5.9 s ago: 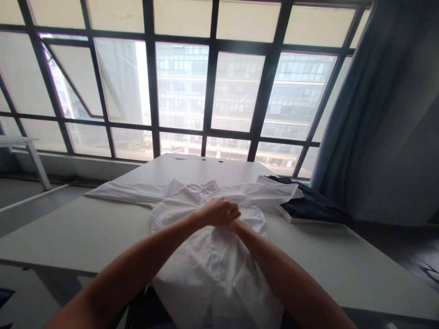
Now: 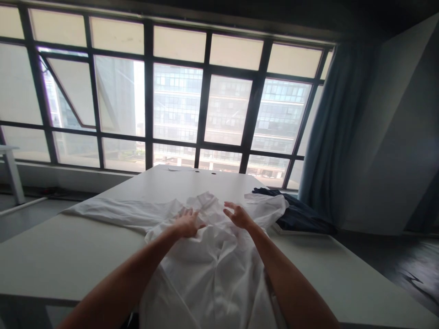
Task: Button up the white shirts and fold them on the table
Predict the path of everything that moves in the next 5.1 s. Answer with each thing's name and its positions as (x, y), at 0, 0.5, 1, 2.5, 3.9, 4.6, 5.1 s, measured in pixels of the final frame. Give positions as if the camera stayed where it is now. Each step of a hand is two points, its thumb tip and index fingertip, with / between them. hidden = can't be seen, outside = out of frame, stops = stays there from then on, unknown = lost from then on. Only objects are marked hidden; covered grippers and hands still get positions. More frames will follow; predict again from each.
white long-sleeved shirt: (209, 256) (166, 236) (140, 224) (124, 205) stops
navy short-sleeved shirt: (302, 215) (302, 215) (302, 215) (230, 239) (207, 209) (203, 255) (206, 254)

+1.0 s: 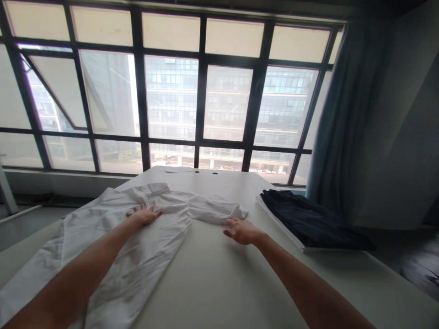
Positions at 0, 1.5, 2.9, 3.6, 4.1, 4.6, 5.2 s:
white long-sleeved shirt: (127, 245) (95, 232) stops
navy short-sleeved shirt: (310, 221) (239, 262) (208, 230) (205, 292) (210, 289) (206, 305) (206, 295)
left hand: (163, 210)/(155, 207) (185, 235)/(184, 228) (162, 206)/(172, 200) (195, 231)/(197, 225) (148, 213)/(155, 202) (191, 231)/(183, 245) (200, 225)/(195, 236)
right hand: (224, 231)/(225, 221) (247, 246)/(256, 240) unknown

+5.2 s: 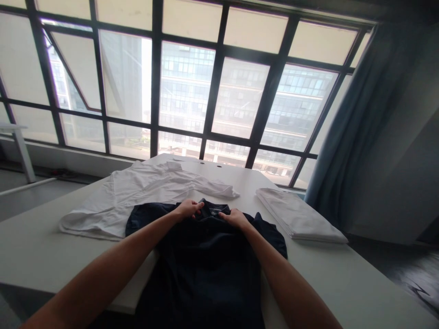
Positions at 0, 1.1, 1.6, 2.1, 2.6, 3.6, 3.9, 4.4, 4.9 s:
navy short-sleeved shirt: (206, 260) (205, 256) (204, 264) (206, 265) (204, 271) (203, 274) stops
left hand: (205, 205)/(200, 214) (201, 196)/(196, 198) (197, 199)/(195, 201) (194, 199)/(194, 197) (202, 208)/(204, 200) (205, 217)/(205, 216) (204, 217)/(206, 216) (207, 213)/(208, 215) (202, 207)/(200, 207)
right hand: (219, 214)/(226, 217) (220, 205)/(220, 198) (214, 210)/(217, 208) (236, 201)/(235, 199) (215, 210)/(214, 205) (210, 216)/(210, 216) (209, 214)/(211, 218) (211, 214)/(212, 218) (209, 214)/(218, 225)

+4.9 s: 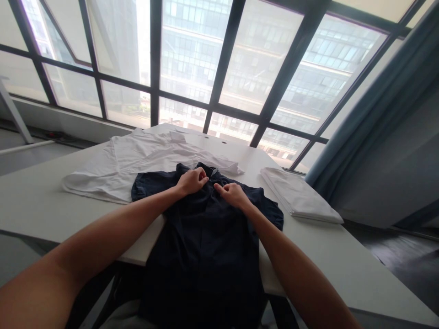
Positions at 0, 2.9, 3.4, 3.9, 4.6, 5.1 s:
navy short-sleeved shirt: (206, 238) (159, 163) (149, 173) (153, 167) (142, 171) (142, 166)
white long-sleeved shirt: (300, 195) (300, 195) hidden hidden (220, 198) (213, 190)
left hand: (207, 179)/(205, 179) (163, 124)/(154, 112) (180, 166)/(180, 161) (185, 162)/(183, 158) (171, 162)/(166, 157) (193, 181)/(187, 174)
right hand: (215, 186)/(222, 197) (212, 147)/(216, 135) unknown

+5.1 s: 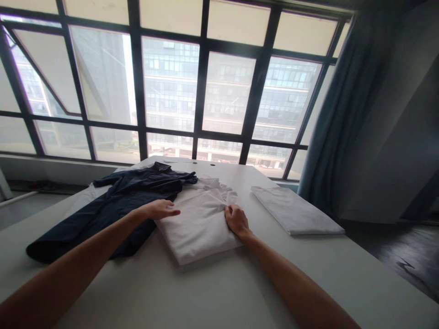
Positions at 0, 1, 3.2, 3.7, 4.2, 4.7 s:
white long-sleeved shirt: (202, 222) (209, 264) (206, 272) (197, 270) stops
left hand: (179, 216)/(174, 209) (202, 246)/(209, 236) (118, 163)/(128, 178) (191, 233)/(192, 235) (200, 236)/(201, 233) (201, 234)/(203, 233)
right hand: (227, 207)/(225, 211) (217, 238)/(212, 226) (246, 215)/(251, 217) (199, 235)/(204, 237) (205, 231)/(206, 237) (206, 232)/(208, 240)

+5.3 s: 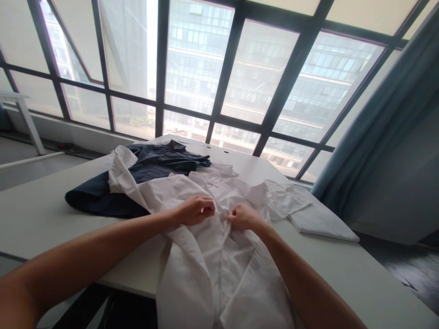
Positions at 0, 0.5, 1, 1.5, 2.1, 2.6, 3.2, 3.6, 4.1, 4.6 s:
left hand: (212, 213)/(212, 217) (218, 218)/(209, 225) (216, 210)/(212, 214) (217, 214)/(209, 215) (210, 199)/(206, 196) (218, 204)/(215, 197) (219, 208)/(218, 209) (218, 211)/(217, 212) (213, 199)/(212, 205) (201, 183)/(195, 192)
right hand: (233, 219)/(236, 223) (220, 208)/(221, 215) (219, 209)/(220, 214) (228, 208)/(229, 210) (229, 195)/(229, 200) (228, 188)/(232, 196) (220, 208)/(219, 211) (215, 207)/(220, 215) (218, 210)/(219, 214) (258, 196)/(259, 201)

